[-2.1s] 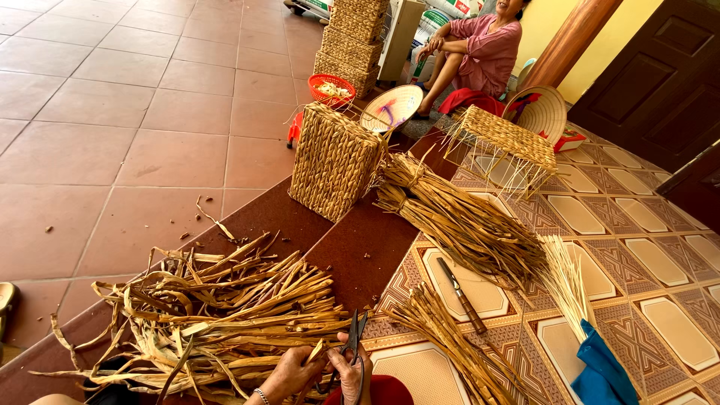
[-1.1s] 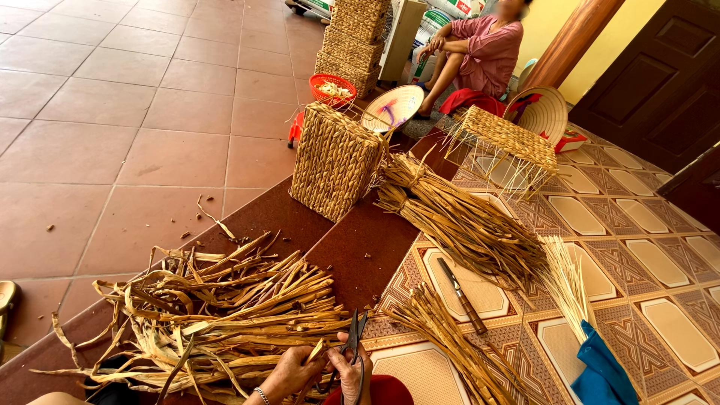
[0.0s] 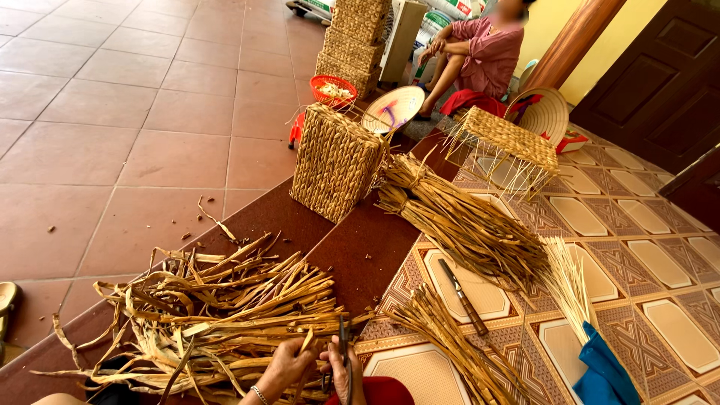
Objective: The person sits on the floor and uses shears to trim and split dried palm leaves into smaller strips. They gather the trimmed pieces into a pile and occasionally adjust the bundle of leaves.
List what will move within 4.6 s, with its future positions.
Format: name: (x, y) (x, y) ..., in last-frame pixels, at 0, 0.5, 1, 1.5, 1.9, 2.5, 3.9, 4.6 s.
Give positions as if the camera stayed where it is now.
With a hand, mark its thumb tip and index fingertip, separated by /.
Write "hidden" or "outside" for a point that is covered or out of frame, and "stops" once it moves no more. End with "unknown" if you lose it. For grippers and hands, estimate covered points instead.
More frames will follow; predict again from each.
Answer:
black metal shears: (344, 347) (315, 356) stops
handful of dried leaf strips: (306, 342) (293, 336) stops
left hand: (313, 349)/(318, 352) (303, 336)/(307, 336) stops
right hand: (334, 344)/(333, 338) (308, 354)/(304, 353) (316, 350)/(306, 359) (314, 354)/(308, 354) (313, 352)/(306, 357) (312, 354)/(306, 350) stops

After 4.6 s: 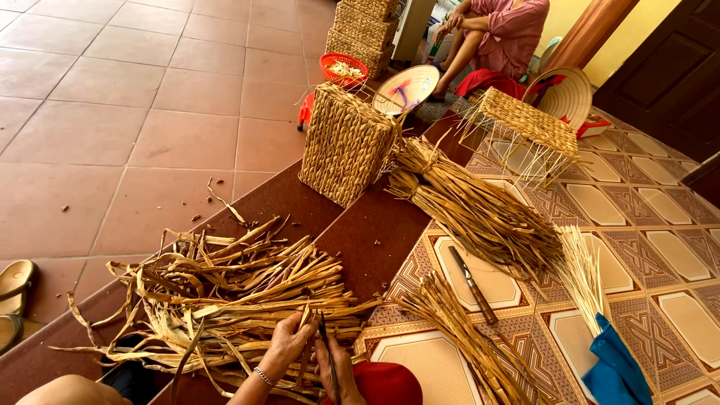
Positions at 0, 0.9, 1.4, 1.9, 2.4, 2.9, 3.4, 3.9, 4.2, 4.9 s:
black metal shears: (325, 340) (324, 337) (324, 339) (327, 338) (326, 342) (324, 348) (329, 332) (339, 326) (335, 326) (339, 318)
handful of dried leaf strips: (304, 320) (305, 318) (305, 318) (307, 317) (303, 318) (302, 328) (306, 310) (309, 300) stops
left hand: (314, 322)/(316, 326) (314, 323)/(315, 325) (313, 323)/(314, 327) (314, 324)/(316, 330) (310, 324)/(314, 324) (314, 325)/(318, 325) (319, 312)/(319, 319) (324, 299)/(326, 306) (326, 300)/(327, 308) (324, 304)/(323, 317)
right hand: (320, 339)/(315, 335) (315, 343)/(321, 330) (316, 341)/(320, 328) (320, 340)/(321, 330) (323, 340)/(323, 330) (322, 340)/(320, 330) (325, 335)/(318, 327) (339, 327)/(330, 312) (330, 326)/(329, 313) (337, 320)/(329, 321)

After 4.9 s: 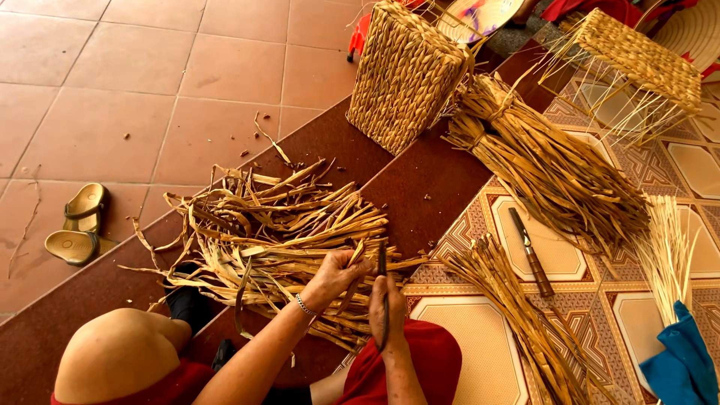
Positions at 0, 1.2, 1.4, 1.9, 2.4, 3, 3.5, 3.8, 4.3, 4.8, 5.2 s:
black metal shears: (382, 275) (424, 278) (422, 276) (393, 287) (381, 286) (381, 285) (435, 291) (435, 291) (403, 282) (382, 283) (380, 283)
handful of dried leaf strips: (356, 255) (383, 281) (380, 291) (354, 258) (355, 260) (357, 263) (353, 239) (374, 256) (368, 243) (362, 256) (357, 253)
left hand: (369, 260)/(367, 271) (382, 293)/(374, 288) (380, 308)/(377, 298) (373, 263)/(373, 265) (372, 265)/(373, 267) (371, 273)/(373, 277) (362, 248)/(356, 245) (379, 262)/(378, 262) (378, 251)/(373, 251) (376, 262)/(376, 263) (374, 259)/(374, 260)
right hand: (381, 276)/(372, 275) (404, 275)/(415, 267) (396, 279)/(408, 264) (380, 283)/(378, 272) (380, 285)/(371, 277) (382, 287)/(370, 293) (460, 287)/(428, 275) (461, 291)/(429, 278) (408, 272)/(390, 268) (384, 278)/(372, 277) (383, 279)/(368, 278)

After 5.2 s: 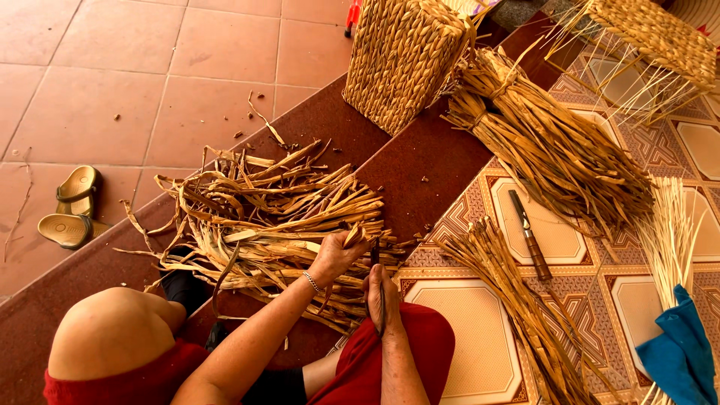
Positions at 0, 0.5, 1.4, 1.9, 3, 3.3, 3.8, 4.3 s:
black metal shears: (376, 268) (372, 266) (420, 270) (426, 272) (376, 267) (377, 266) (408, 267) (408, 260)
handful of dried leaf strips: (352, 237) (350, 236) (335, 208) (365, 242) (358, 234) (357, 237) (332, 196) (347, 189)
left hand: (369, 243)/(369, 244) (366, 243)/(369, 246) (350, 209)/(349, 212) (374, 251)/(370, 247) (374, 244)/(371, 251) (371, 249)/(370, 256) (350, 203)/(339, 202) (353, 206)/(350, 209)
right hand: (378, 264)/(364, 262) (373, 266)/(365, 270) (440, 262)/(416, 257) (429, 262)/(417, 259) (374, 263)/(367, 268) (378, 264)/(366, 265) (432, 261)/(397, 257) (430, 252)/(395, 250)

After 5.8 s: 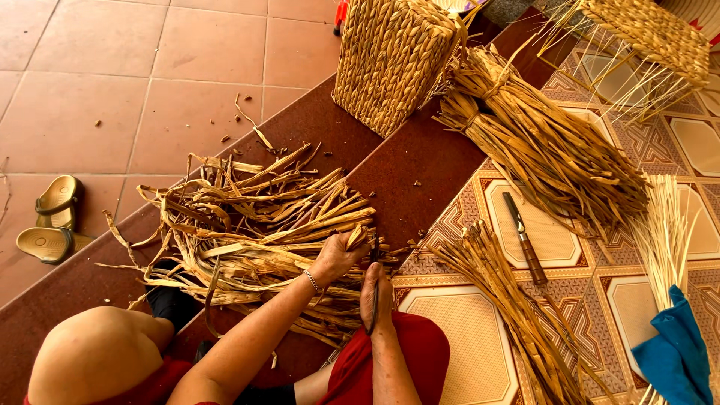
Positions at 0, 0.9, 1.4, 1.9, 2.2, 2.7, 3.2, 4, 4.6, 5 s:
black metal shears: (375, 264) (369, 272) (334, 286) (332, 285) (336, 279) (337, 280) (336, 281) (336, 282) (338, 285) (328, 291)
handful of dried leaf strips: (357, 239) (354, 231) (164, 104) (143, 95) (76, 60) (105, 64) (126, 70) (167, 72) (176, 79) (179, 80)
left hand: (370, 247)/(367, 248) (371, 236)/(369, 223) (224, 108)/(241, 103) (184, 91)/(204, 88) (122, 34)/(150, 29) (154, 51)/(173, 38) (174, 61)/(191, 49) (208, 72)/(223, 63) (222, 83)/(231, 68) (219, 80)/(229, 67)
right hand: (378, 264)/(366, 279) (354, 268)/(369, 263) (330, 302)/(348, 276) (331, 294)/(342, 272) (335, 291)/(348, 274) (336, 292)/(350, 277) (337, 292)/(350, 279) (336, 297)/(350, 279) (338, 299)/(353, 280) (461, 203)/(499, 160)

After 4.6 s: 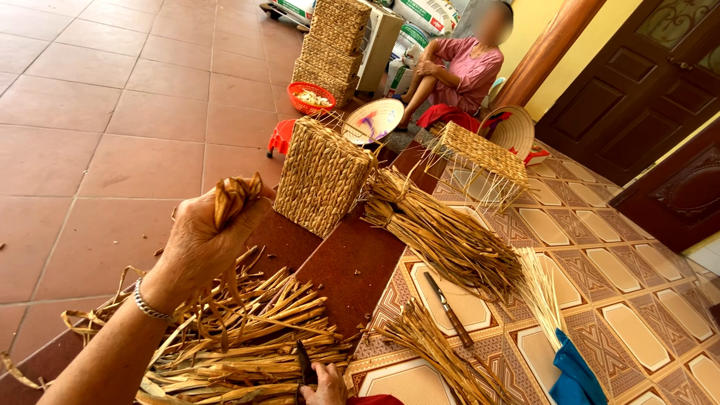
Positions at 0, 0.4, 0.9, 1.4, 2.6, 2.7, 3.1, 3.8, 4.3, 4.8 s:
handful of dried leaf strips: (233, 205) (233, 205) (238, 204) (242, 207) (218, 232) (208, 245) (217, 217) (277, 260) (226, 356) (286, 369)
left hand: (266, 206)/(270, 195) (265, 204)/(268, 195) (269, 204)/(274, 199) (276, 216)/(274, 198) (236, 191)/(253, 191) (207, 176)/(224, 183) (97, 130)/(145, 137) (170, 197)/(184, 213) (76, 347)/(82, 357) (225, 322)/(218, 304)
right hand: (303, 391)/(314, 367) (408, 274)/(427, 239) (567, 131)/(612, 112) (565, 136)/(599, 119) (220, 310)/(218, 284) (222, 327)/(220, 312) (345, 247)/(338, 222) (385, 301)/(395, 304) (357, 340)/(356, 330) (341, 356)/(345, 355)

